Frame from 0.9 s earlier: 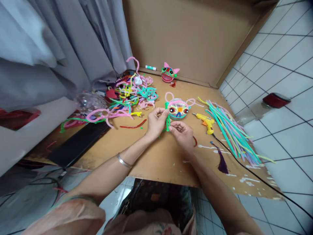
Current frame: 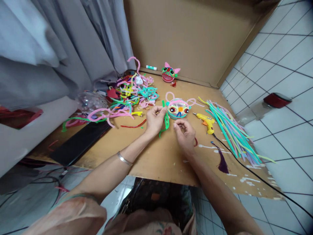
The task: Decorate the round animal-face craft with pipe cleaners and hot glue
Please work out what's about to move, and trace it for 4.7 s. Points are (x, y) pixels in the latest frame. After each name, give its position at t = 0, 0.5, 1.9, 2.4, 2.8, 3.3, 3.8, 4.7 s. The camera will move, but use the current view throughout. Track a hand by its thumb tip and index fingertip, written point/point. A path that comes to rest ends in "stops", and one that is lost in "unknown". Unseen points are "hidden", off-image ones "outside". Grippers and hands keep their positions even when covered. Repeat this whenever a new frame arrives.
right hand: (174, 124)/(174, 125) (171, 126)/(169, 126) (177, 122)/(174, 125) (170, 124)/(171, 132) (168, 126)/(169, 133) (167, 124)/(169, 133) (168, 127)/(167, 132) (163, 129)/(162, 134)

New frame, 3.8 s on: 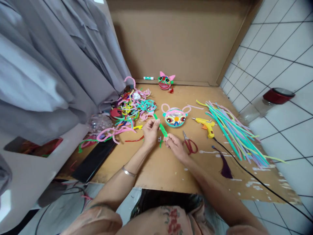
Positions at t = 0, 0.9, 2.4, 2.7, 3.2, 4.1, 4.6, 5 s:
folded green pipe cleaner: (161, 127) (162, 130) (160, 127) (159, 128) (161, 126) (170, 126) (174, 129) (171, 127)
left hand: (161, 119)/(158, 125) (163, 120)/(158, 126) (159, 118)/(159, 124) (158, 117)/(159, 121) (159, 117)/(162, 121) (173, 132)/(171, 137) (175, 134)/(175, 138) (171, 131)/(174, 137)
right hand: (166, 138)/(166, 143) (161, 141)/(161, 145) (160, 136)/(160, 144) (159, 137)/(160, 145) (162, 137)/(162, 144) (172, 129)/(173, 131) (185, 125)/(182, 131) (175, 126)/(175, 132)

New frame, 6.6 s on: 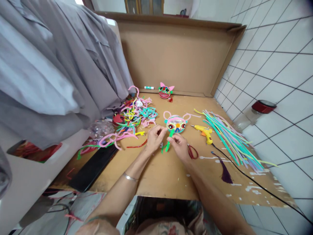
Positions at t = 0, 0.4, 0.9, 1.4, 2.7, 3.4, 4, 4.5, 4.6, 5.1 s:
folded green pipe cleaner: (170, 140) (169, 139) (161, 137) (159, 136) (170, 130) (175, 133) (172, 136) (168, 141) (169, 142) (170, 143)
left hand: (166, 129)/(163, 134) (170, 132)/(168, 135) (162, 128)/(159, 134) (158, 127)/(156, 133) (172, 138)/(169, 140) (174, 142)/(171, 142) (169, 135)/(169, 134) (170, 135)/(169, 135) (171, 136)/(170, 136) (173, 139)/(171, 136)
right hand: (168, 137)/(172, 145) (168, 139)/(169, 144) (163, 142)/(163, 146) (162, 143)/(165, 148) (174, 136)/(172, 142) (177, 134)/(177, 140) (171, 137)/(171, 141) (171, 137)/(171, 138) stops

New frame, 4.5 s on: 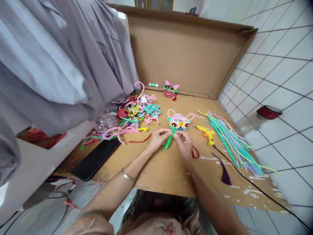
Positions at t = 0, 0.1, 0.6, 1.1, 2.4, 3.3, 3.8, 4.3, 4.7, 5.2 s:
folded green pipe cleaner: (170, 138) (171, 140) (172, 141) (173, 142) stops
left hand: (173, 133)/(172, 133) (175, 134)/(173, 134) (176, 136)/(174, 134) (176, 137)/(175, 135) (178, 140)/(176, 138) (178, 141)/(176, 137) (178, 140)/(175, 137) (176, 137)/(172, 137) stops

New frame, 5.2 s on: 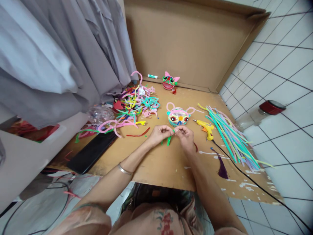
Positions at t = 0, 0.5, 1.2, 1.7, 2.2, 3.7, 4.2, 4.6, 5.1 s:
folded green pipe cleaner: (170, 138) (179, 136) (183, 132) (185, 135) (178, 138) (185, 133) (186, 132) (183, 133) (181, 133)
left hand: (177, 134)/(172, 134) (181, 138)/(179, 140) (183, 140)/(180, 144) (184, 143)/(177, 150) (181, 136)/(180, 141) (179, 138)/(178, 127) (178, 222)/(183, 234) outside (189, 174)/(196, 180)
right hand: (175, 129)/(175, 132) (184, 124)/(185, 128) (192, 122)/(191, 127) (189, 123)/(190, 127) (182, 125)/(181, 128) (193, 123)/(193, 128) (196, 122)/(194, 126) (191, 123)/(191, 126) (189, 123)/(189, 127)

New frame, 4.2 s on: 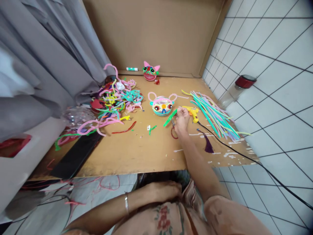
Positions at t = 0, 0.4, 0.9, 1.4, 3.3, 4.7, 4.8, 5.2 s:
folded green pipe cleaner: (171, 118) (168, 120) (166, 120) (166, 122) (161, 124) (161, 125) (161, 126) (168, 120)
left hand: (175, 198)/(180, 206) (201, 218)/(209, 231) (174, 155)/(181, 158) (168, 114)/(167, 122) (166, 113)/(164, 120) (168, 115)/(165, 122) (168, 115)/(165, 122) (171, 120)/(169, 124)
right hand: (178, 106)/(178, 112) (174, 108)/(175, 112) (172, 108)/(173, 113) unknown

